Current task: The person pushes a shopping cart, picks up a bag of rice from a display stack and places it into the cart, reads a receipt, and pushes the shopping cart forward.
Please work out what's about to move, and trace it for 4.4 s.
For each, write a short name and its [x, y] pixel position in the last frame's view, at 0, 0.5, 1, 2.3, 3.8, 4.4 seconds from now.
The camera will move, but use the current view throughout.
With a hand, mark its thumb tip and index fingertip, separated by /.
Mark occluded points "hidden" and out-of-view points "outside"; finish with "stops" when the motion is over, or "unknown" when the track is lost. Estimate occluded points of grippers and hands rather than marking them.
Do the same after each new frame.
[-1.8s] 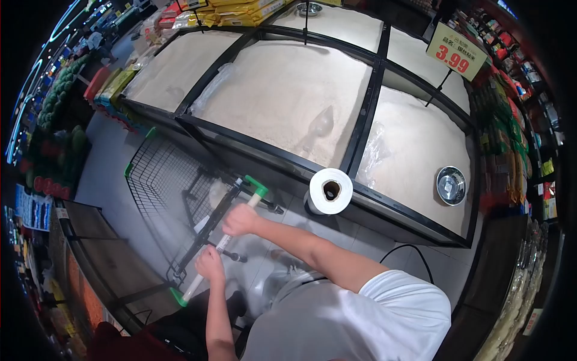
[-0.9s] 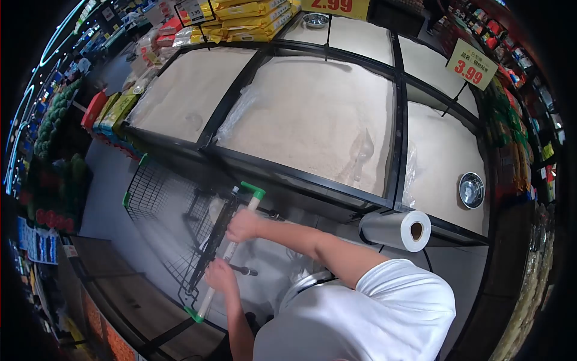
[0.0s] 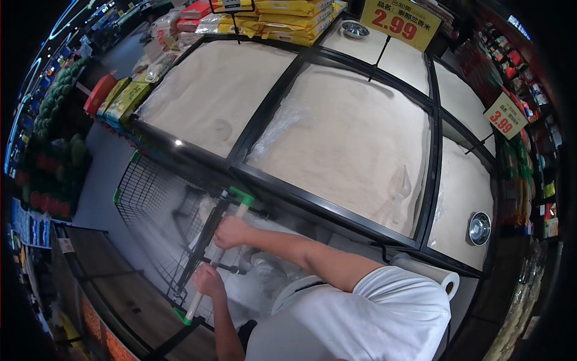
wire shopping cart with green trim: [171, 224] [139, 207] [118, 198] [98, 167] [81, 158] [80, 147]
left hand: [205, 264]/[207, 270] [176, 244]/[179, 248] [147, 225]/[149, 230] [113, 191]/[118, 202] [89, 176]/[91, 182] [84, 170]/[86, 176]
right hand: [216, 238]/[227, 236] [183, 217]/[194, 216] [154, 200]/[164, 198] [115, 173]/[122, 172] [93, 163]/[97, 162] [87, 158]/[91, 158]

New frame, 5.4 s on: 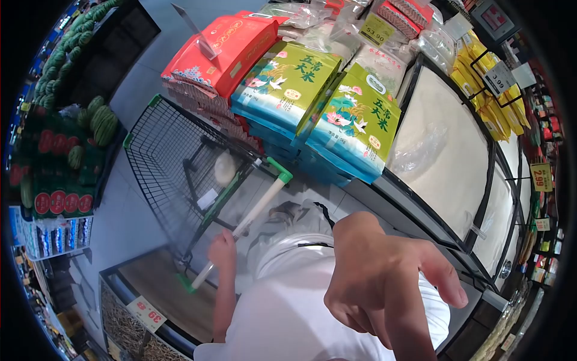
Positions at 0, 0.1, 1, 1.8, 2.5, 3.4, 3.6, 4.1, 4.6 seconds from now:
right hand: [468, 295]/outside [474, 300]/outside [502, 276]/[481, 345] [481, 297]/[481, 347] [497, 307]/outside [428, 320]/[380, 355] outside outside outside

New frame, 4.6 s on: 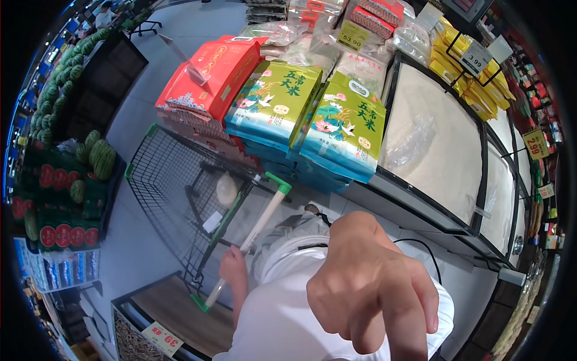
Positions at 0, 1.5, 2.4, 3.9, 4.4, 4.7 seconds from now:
wire shopping cart with green trim: [193, 195] [222, 209] stops
green and blue rice bag with white handle: [345, 125] [336, 135] [343, 135] [287, 128] [224, 212] [208, 229]
left hand: [233, 247]/[235, 256] [296, 245]/[291, 243] [331, 145]/[326, 157] [203, 200]/[227, 169] [195, 238]/[209, 220] [186, 245]/[201, 240]
right hand: [435, 322]/outside [356, 89]/[360, 82] [354, 82]/[357, 87] [341, 53]/[326, 58] [181, 219]/[182, 221] [188, 233]/[189, 232]

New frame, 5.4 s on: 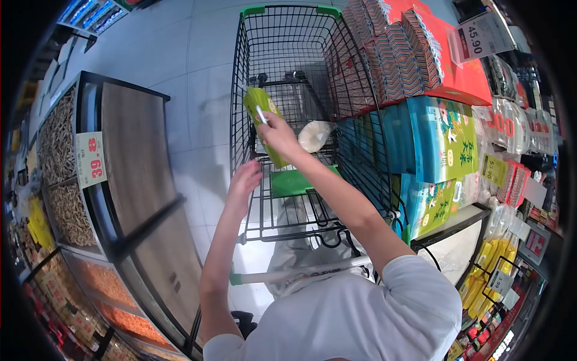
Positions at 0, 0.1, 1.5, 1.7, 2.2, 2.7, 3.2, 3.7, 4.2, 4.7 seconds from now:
green and blue rice bag with white handle: [268, 126] [266, 124] [284, 128] [285, 130] [282, 128] [271, 132] [258, 141] stops
white paper receipt: hidden hidden hidden hidden hidden hidden [277, 222] [355, 197] [442, 241] [430, 249]
left hand: [251, 166]/[255, 162] [250, 165]/[251, 160] [268, 160]/[267, 152] [270, 152]/[266, 145] [260, 150]/[261, 150] [266, 174]/[266, 173] [270, 222]/[265, 220] [360, 248]/[366, 239] [439, 276]/[449, 248] [423, 271]/[424, 264]
right hand: [259, 127]/[258, 117] [253, 130]/[253, 118] [298, 123]/[298, 128] [298, 125]/[297, 131] [294, 127]/[295, 133] [261, 149]/[262, 154] [233, 169]/[235, 157] [372, 223]/[361, 203] [459, 254]/[458, 235] [465, 255]/[466, 234]

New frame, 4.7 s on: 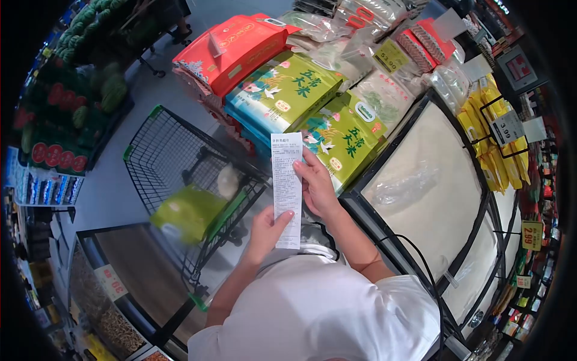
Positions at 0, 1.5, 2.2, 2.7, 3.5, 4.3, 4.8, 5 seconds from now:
white paper receipt: [288, 190] [296, 207] [296, 203] [297, 200] [300, 197] [296, 198] stops
left hand: [290, 213]/[292, 206] [298, 235]/[301, 226] [297, 231]/[301, 223] [299, 228]/[302, 220] stops
right hand: [297, 162]/[289, 146] [308, 179]/[301, 156] [305, 181]/[301, 153] [308, 175]/[303, 149] [310, 172]/[307, 146] [305, 172]/[302, 146] stops

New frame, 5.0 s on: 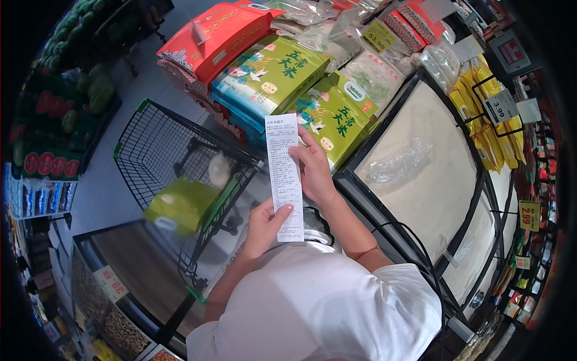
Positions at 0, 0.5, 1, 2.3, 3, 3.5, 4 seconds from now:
right hand: [292, 149]/[287, 124] [293, 149]/[289, 124] [295, 150]/[290, 125] [294, 158]/[292, 126] stops

